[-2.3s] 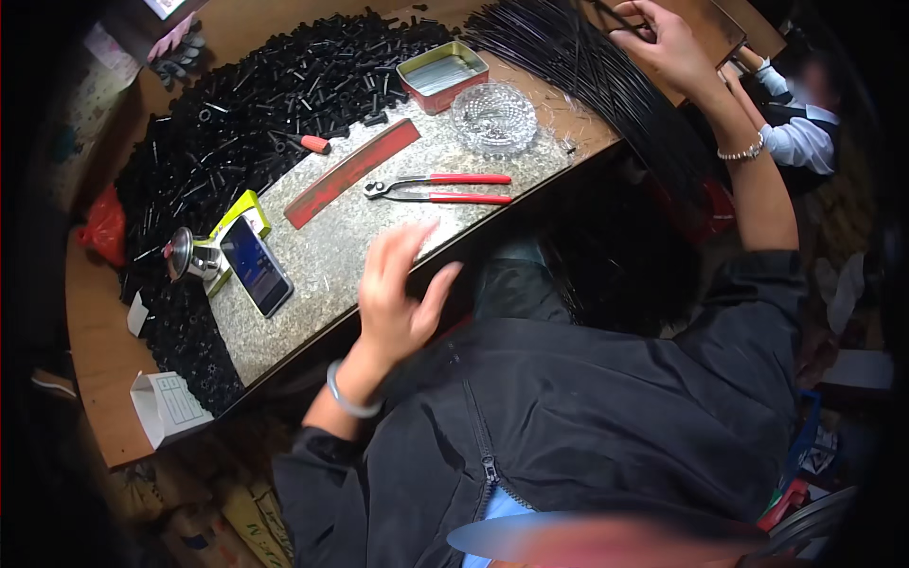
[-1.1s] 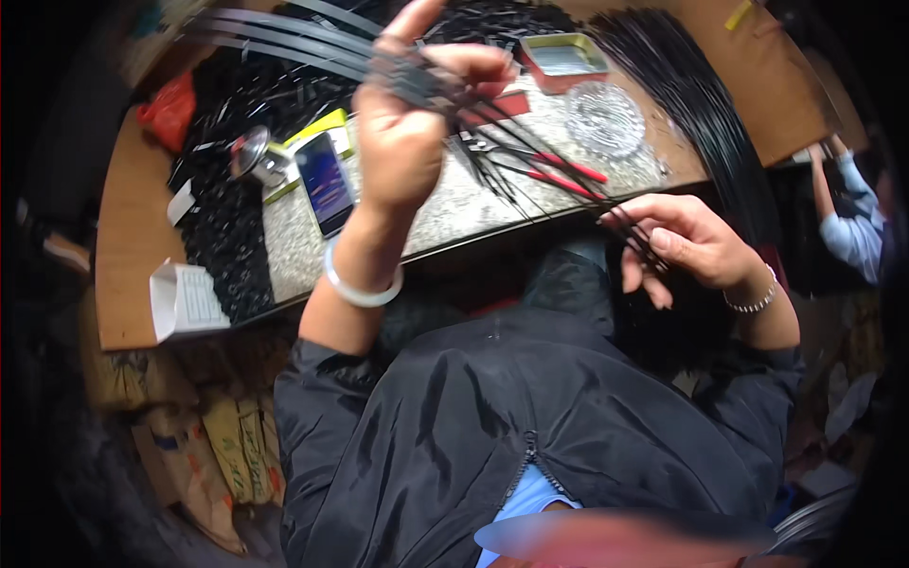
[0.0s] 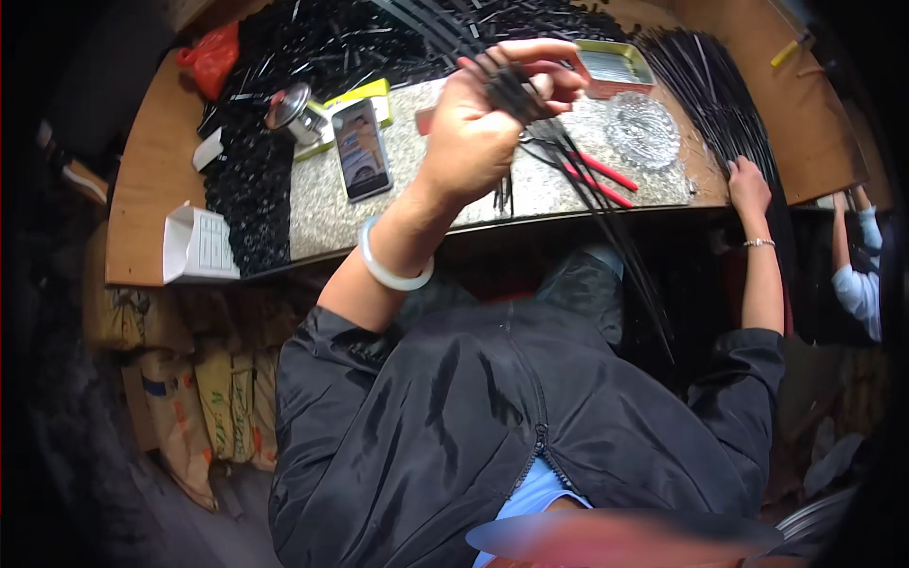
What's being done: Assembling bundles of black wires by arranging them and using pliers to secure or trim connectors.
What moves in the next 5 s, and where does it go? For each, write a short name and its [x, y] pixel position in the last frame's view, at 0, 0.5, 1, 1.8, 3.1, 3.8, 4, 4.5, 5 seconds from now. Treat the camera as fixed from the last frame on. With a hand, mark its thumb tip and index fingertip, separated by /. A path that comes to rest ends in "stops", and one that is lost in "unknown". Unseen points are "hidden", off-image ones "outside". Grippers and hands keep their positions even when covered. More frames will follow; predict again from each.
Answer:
bundle of black umbrella ribs: [518, 97] [580, 93] [588, 77] [546, 114] [488, 156] [517, 250] [514, 242] stops
left hand: [553, 76]/[569, 49] [578, 115]/[619, 85] [574, 104]/[594, 44] [553, 89]/[559, 49] [459, 59]/[456, 38] [510, 241]/[555, 226] [507, 241]/[556, 226] [518, 238]/[553, 226] [518, 235]/[554, 222]
right hand: [733, 162]/[741, 167] [793, 159]/[797, 168] [816, 188]/[798, 177] [641, 262]/[592, 244] [544, 238]/[537, 233] [603, 164]/[611, 148] [617, 105]/[623, 98] [489, 120]/[499, 129] [492, 107]/[500, 114]

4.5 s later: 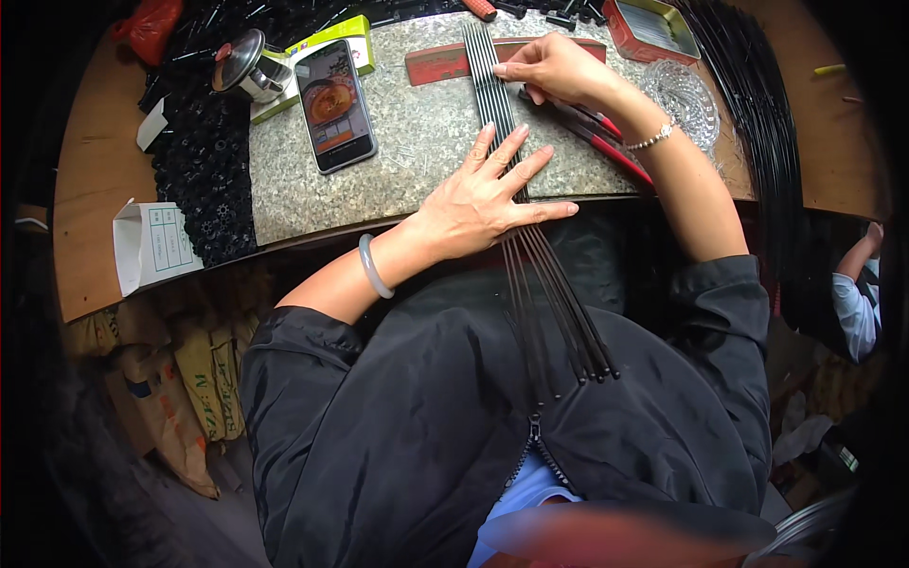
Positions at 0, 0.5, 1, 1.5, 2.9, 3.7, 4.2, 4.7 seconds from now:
bundle of black umbrella ribs: [518, 220] [517, 225] [518, 226] [518, 221] [521, 201] [516, 210] [521, 205] [518, 212]
left hand: [528, 216]/[572, 208] [529, 213]/[574, 204] [530, 215]/[577, 207] [523, 209]/[578, 204] [498, 27]/[510, 17] [484, 34]/[486, 9] [429, 127]/[413, 77] [530, 220]/[581, 193]
right hand: [498, 70]/[508, 81] [505, 56]/[512, 64] [488, 68]/[494, 57] [523, 76]/[521, 71] [504, 70]/[513, 83] [513, 62]/[525, 74] [493, 68]/[509, 74] [640, 17]/[644, 8]

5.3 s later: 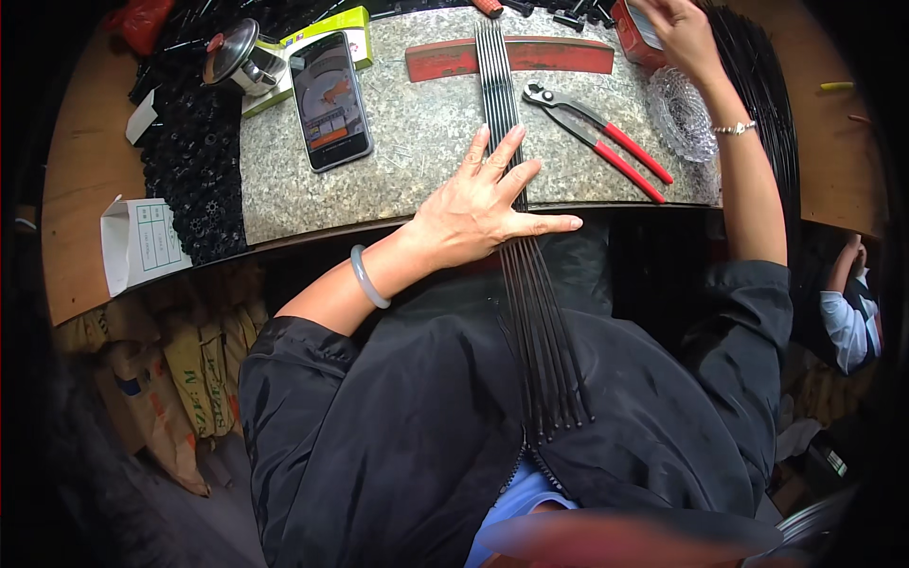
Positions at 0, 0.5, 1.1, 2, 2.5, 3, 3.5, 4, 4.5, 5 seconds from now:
thin silver wire: hidden [513, 31] [502, 28] [495, 27] [486, 31] [486, 31] hidden hidden hidden hidden
left hand: [523, 213]/[581, 222] [524, 218]/[581, 221] [524, 221]/[579, 218] [528, 224]/[578, 218] [528, 229]/[577, 214] [376, 126]/[317, 62] [506, 244]/[561, 191] unknown
right hand: [612, 20]/[613, 16] [528, 26]/[534, 25] [519, 27]/[522, 27] [512, 25]/[510, 19] [501, 21]/[495, 7] [650, 37]/[652, 31] outside/[620, 5] [537, 19]/[545, 24] [536, 21]/[543, 27] [528, 24]/[534, 32]

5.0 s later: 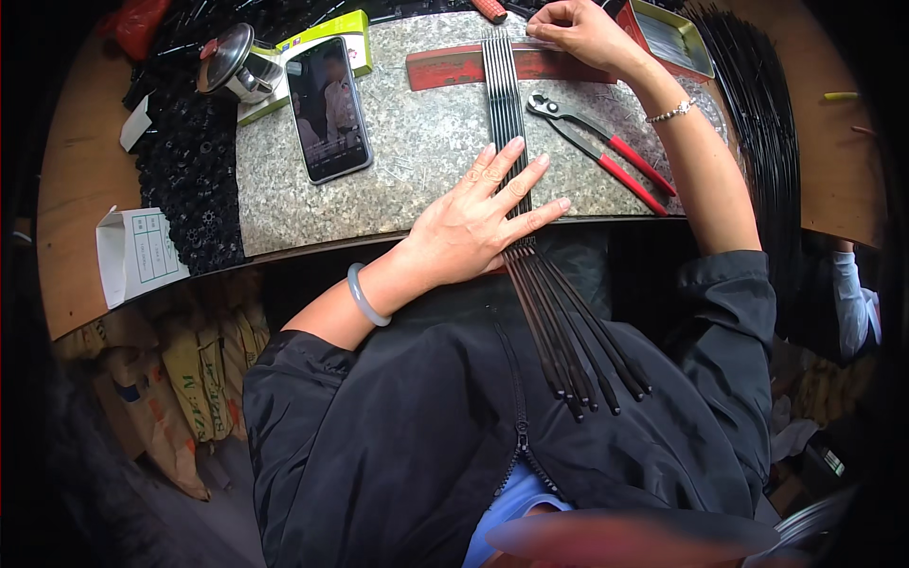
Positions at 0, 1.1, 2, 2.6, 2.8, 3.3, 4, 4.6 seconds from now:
bundle of black umbrella ribs: hidden hidden [521, 232] [555, 284] [570, 306] [568, 303] stops
right hand: [532, 30]/[538, 38] [524, 24]/[532, 35] [662, 43]/[664, 38] [727, 237]/[730, 233] [698, 320]/[698, 326] [717, 331]/[722, 341] [704, 331]/[719, 343] [680, 331]/[691, 336]

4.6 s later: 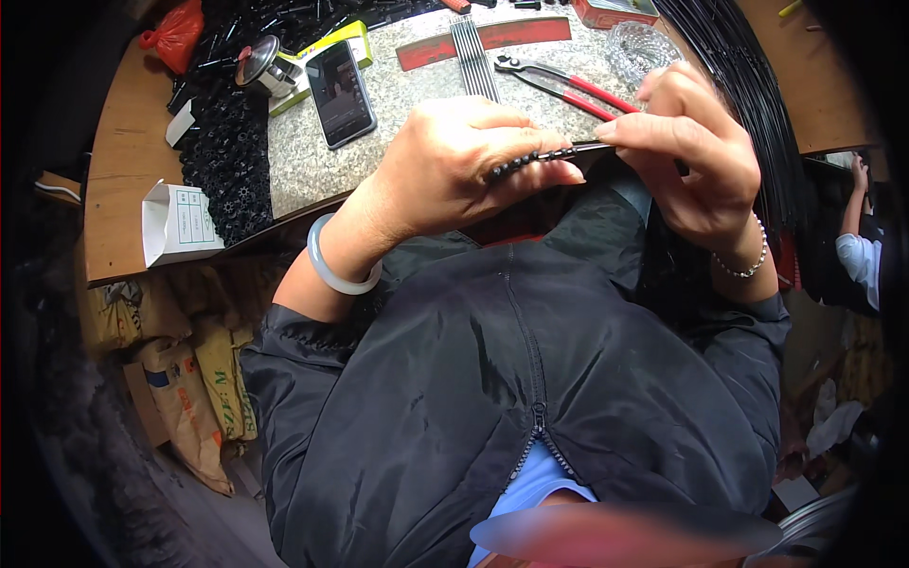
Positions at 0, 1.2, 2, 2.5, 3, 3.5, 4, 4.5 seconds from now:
bundle of black umbrella ribs: [514, 162] [502, 155] [518, 175] [533, 194] [553, 134] [536, 258] [539, 265] [534, 288]
thin silver wire: hidden hidden hidden hidden hidden [531, 130] [525, 132] [563, 146]
thin silver wire: hidden hidden hidden hidden hidden [546, 138] [571, 145] [599, 154]
left hand: [551, 173]/[563, 143] [486, 144]/[502, 72] [511, 212]/[523, 175] [614, 51]/outside [568, 170]/[623, 114] outside [547, 12]/outside outside
right hand: [621, 148]/[616, 127] [482, 189]/[505, 177] [549, 242]/[578, 179] [497, 189]/[491, 198] [573, 169]/[563, 181] [544, 159]/[517, 184] [549, 160]/[521, 184] [557, 176]/[524, 182]

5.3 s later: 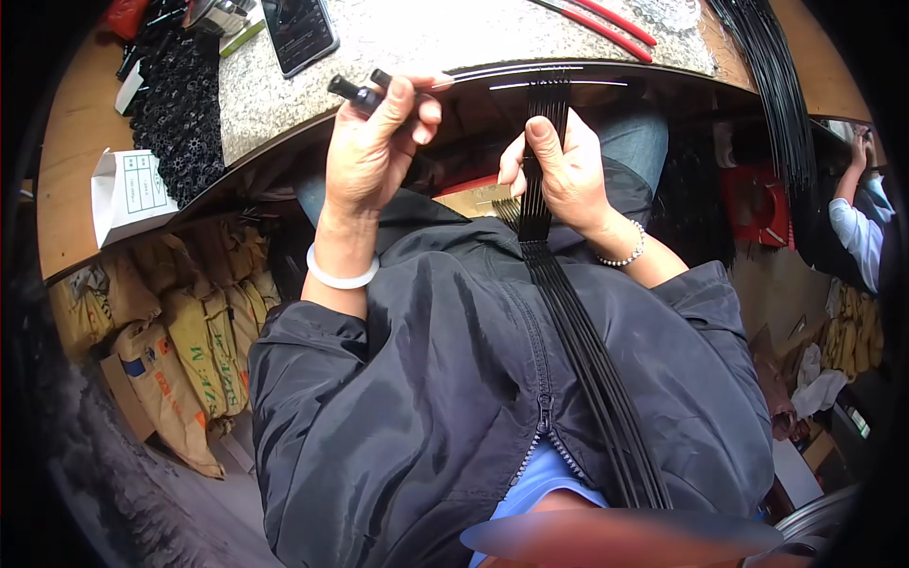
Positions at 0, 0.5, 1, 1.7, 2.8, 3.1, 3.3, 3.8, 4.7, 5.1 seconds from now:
thin silver wire: [560, 84] [544, 78] [538, 78] [546, 72] hidden hidden hidden [542, 62] [542, 65] [529, 62]
short black plastic notch cap: [382, 80] [453, 61] [479, 53] [493, 61] [496, 58] [497, 50] [491, 52] stops
black plastic runner tube: [355, 94] [406, 61] [417, 62] [401, 92] [424, 72] stops
left hand: [396, 82]/[430, 76] [442, 55]/[477, 55] [482, 53]/[508, 51] [460, 79]/[489, 61] [489, 85]/[498, 69] [489, 76]/[501, 76] [484, 75]/[496, 77] [482, 79]/[488, 84] [493, 79]/[499, 80] [490, 81]/[499, 73]
right hand: [536, 120]/[520, 126] [529, 117]/[508, 127] [523, 119]/[497, 124] [519, 115]/[486, 106] [535, 95]/[492, 130] [534, 94]/[489, 139] [534, 100]/[490, 129] [518, 109]/[487, 110] [534, 104]/[490, 112] [530, 102]/[484, 129]

